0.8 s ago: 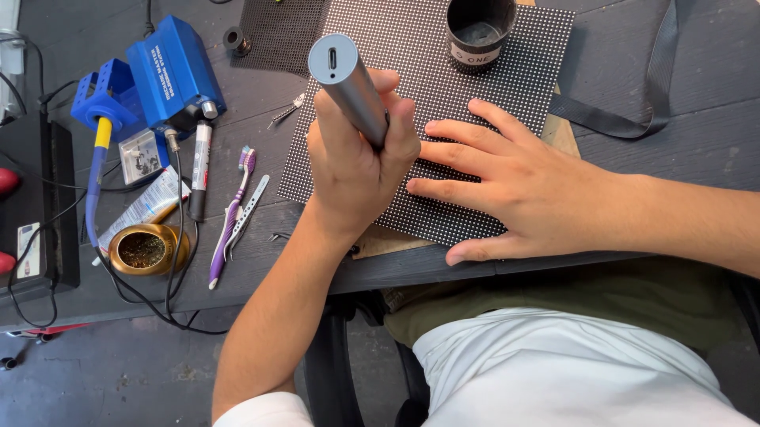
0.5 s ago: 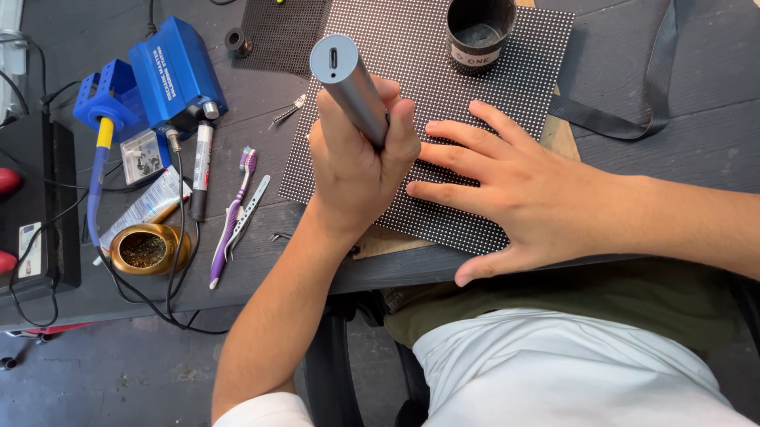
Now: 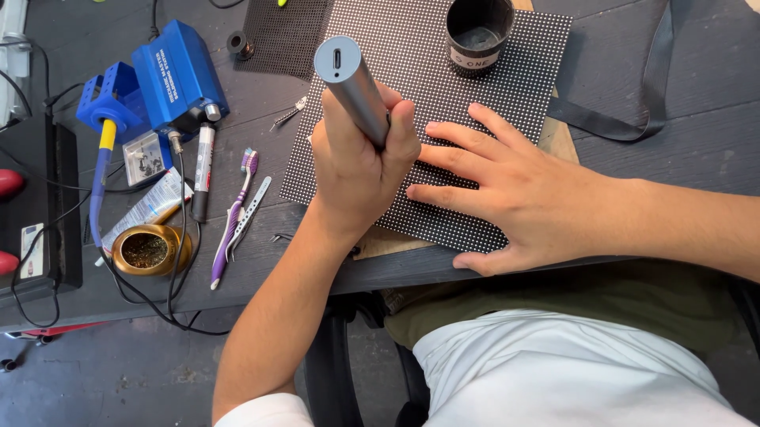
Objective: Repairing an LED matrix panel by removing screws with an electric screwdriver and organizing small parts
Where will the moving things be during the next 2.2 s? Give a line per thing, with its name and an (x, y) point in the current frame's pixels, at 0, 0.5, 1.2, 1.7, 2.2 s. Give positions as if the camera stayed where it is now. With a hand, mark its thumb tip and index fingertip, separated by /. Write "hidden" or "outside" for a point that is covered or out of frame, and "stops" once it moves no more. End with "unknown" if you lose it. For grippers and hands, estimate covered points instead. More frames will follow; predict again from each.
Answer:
gray electric screwdriver: (363, 107) (364, 105) (300, 101) (200, 123) (251, 170)
left hand: (404, 108)/(383, 100) (404, 108)/(384, 100) (346, 97)/(339, 89) (227, 135)/(198, 109) (266, 180)/(242, 153)
right hand: (459, 268)/(412, 194) (457, 268)/(411, 195) (457, 268)/(409, 196) (448, 285)/(413, 236) (559, 268)/(524, 201)

